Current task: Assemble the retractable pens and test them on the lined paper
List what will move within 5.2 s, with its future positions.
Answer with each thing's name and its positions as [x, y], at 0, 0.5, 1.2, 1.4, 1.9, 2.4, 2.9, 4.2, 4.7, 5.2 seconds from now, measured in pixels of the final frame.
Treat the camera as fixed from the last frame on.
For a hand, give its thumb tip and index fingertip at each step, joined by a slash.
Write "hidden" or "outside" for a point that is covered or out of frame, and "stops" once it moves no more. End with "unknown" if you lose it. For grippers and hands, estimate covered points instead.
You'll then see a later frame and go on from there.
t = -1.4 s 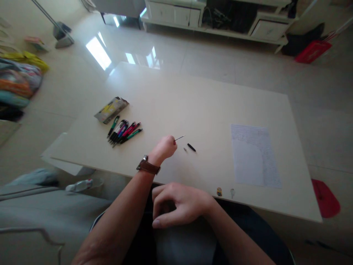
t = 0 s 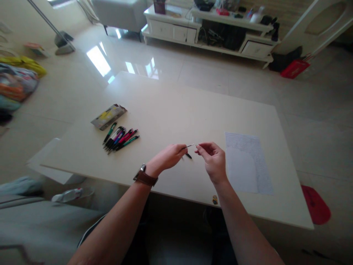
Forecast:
white retractable pen: [186, 147] [185, 151] [182, 150] [179, 144] [173, 145] [178, 149] [178, 150] [187, 148] stops
black pen grip section: [189, 155] [189, 155] [189, 155] [189, 155] [187, 145] [194, 147] stops
left hand: [188, 150]/[188, 156] [188, 152]/[186, 157] [185, 151]/[185, 154] [181, 145]/[181, 148] [174, 147]/[173, 150] [179, 150]/[177, 153] [179, 154]/[180, 151] [186, 148]/[190, 148] stops
right hand: [198, 146]/[200, 146] [195, 149]/[196, 149] [188, 151]/[191, 146] [193, 157]/[194, 155] [191, 149]/[192, 151] [198, 149]/[199, 149] [194, 150]/[194, 149] [199, 144]/[198, 157] [198, 146]/[198, 157] [197, 147]/[197, 153]

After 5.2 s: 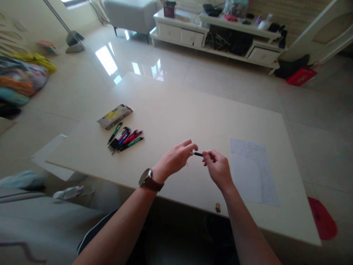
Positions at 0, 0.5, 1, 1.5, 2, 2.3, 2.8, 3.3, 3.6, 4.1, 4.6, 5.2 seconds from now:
white retractable pen: [194, 153] [193, 153] [187, 143] [184, 146] [194, 151] [195, 153] [193, 154] [194, 154] [194, 155] [194, 155] [193, 154] [193, 161]
black pen grip section: [199, 154] [199, 155] [193, 144] hidden hidden hidden hidden hidden hidden hidden hidden hidden
silver pen tip cone: [185, 161] [185, 161] [185, 161] [193, 157] [203, 151] [206, 152] [198, 154] hidden hidden hidden hidden hidden
left hand: [193, 153]/[198, 152] [192, 153]/[198, 151] [185, 145]/[191, 143] [190, 146]/[192, 142] [197, 154]/[197, 155] [198, 155]/[198, 157] [196, 156]/[196, 157] [196, 156]/[197, 159] [196, 157]/[198, 159] [196, 157]/[197, 158] [196, 157]/[197, 157] [193, 160]/[194, 163]
right hand: [203, 153]/[203, 158] [199, 157]/[200, 155] [194, 158]/[196, 160] [185, 162]/[182, 160] [203, 151]/[205, 151] [207, 153]/[209, 152] [198, 155]/[200, 155] [198, 154]/[199, 155] [203, 151]/[201, 162] [199, 153]/[200, 161] [203, 150]/[203, 163] [194, 163]/[193, 162]

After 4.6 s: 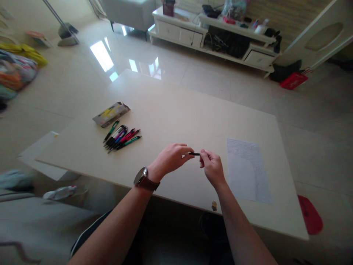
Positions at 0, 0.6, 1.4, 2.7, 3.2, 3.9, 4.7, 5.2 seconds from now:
white retractable pen: [191, 154] [190, 160] [224, 176] [225, 196] [225, 197] [238, 181] [235, 176] [226, 194]
lined paper sheet: [248, 170] [248, 170] [223, 172] [234, 197] stops
left hand: [194, 156]/[195, 156] [191, 160]/[192, 162] [190, 165]/[197, 159] [209, 197]/[214, 171] [211, 197]/[215, 171] [211, 196]/[215, 169] [205, 180]/[206, 164] [186, 209]/[189, 195]
right hand: [201, 149]/[200, 162] [192, 162]/[190, 161] [219, 168]/[216, 166] [215, 188]/[214, 188] [214, 187]/[218, 193] [232, 176]/[230, 180] [237, 176]/[235, 171] [230, 212]/[227, 201]

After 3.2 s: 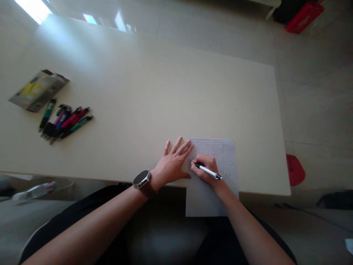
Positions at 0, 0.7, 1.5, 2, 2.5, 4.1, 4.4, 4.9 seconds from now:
white retractable pen: [207, 171] [221, 152] [220, 147] [210, 168] [196, 162] [163, 141] [155, 142] [183, 148]
red retractable pen: hidden hidden hidden hidden hidden hidden [105, 114] [94, 126]
left hand: [190, 174]/[194, 146] [190, 173]/[194, 144] [182, 157]/[183, 139] [161, 191]/[163, 176] [109, 165]/[108, 155] unknown
right hand: [193, 164]/[197, 169] [212, 148]/[210, 153] [220, 147]/[218, 142] [210, 186]/[208, 175] [191, 183]/[188, 177] [200, 148]/[203, 142] [148, 154]/[156, 154] [184, 147]/[188, 150]

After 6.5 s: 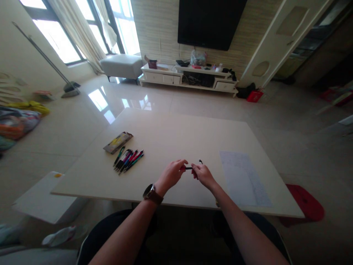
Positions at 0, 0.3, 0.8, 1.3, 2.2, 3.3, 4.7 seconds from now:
red retractable pen: [184, 169] [182, 167] [181, 167] [180, 167] [181, 167] [180, 168] [172, 174]
black pen grip section: [189, 169] [187, 167] [186, 167] [186, 167] [186, 167] [193, 164] [198, 164]
left hand: [184, 170]/[189, 166] [183, 169]/[187, 163] [182, 168]/[186, 162] [181, 167]/[185, 162] [183, 169]/[187, 163] [184, 168]/[187, 162] [175, 169]/[173, 164]
right hand: [192, 163]/[192, 174] [189, 167]/[189, 168] [191, 165]/[191, 171] [190, 168]/[191, 169] [189, 167]/[190, 168] [195, 160]/[196, 161] [199, 159]/[201, 161]

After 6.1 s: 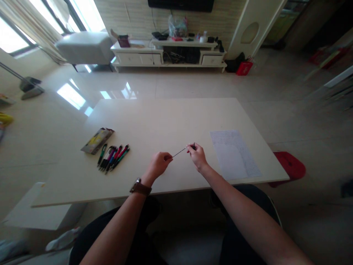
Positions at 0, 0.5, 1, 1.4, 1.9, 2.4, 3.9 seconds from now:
red retractable pen: [167, 158] [164, 158] [161, 159] [161, 156] [161, 156] [160, 156] [162, 153]
black pen grip section: [191, 146] [191, 148] [180, 158] [181, 152] [181, 158] [183, 153] [183, 157]
thin pen ink refill: [179, 152] [172, 156] stops
left hand: [172, 159]/[173, 160] [169, 163]/[167, 162] [162, 163]/[159, 166] [162, 156]/[159, 159] [176, 159]/[174, 157] [183, 154]/[183, 156] [173, 158]/[172, 154]
right hand: [187, 145]/[189, 149] [186, 148]/[187, 151] [175, 161]/[177, 164] [175, 151]/[175, 156] [178, 150]/[176, 153] [185, 147]/[188, 158] [183, 162]/[178, 158]

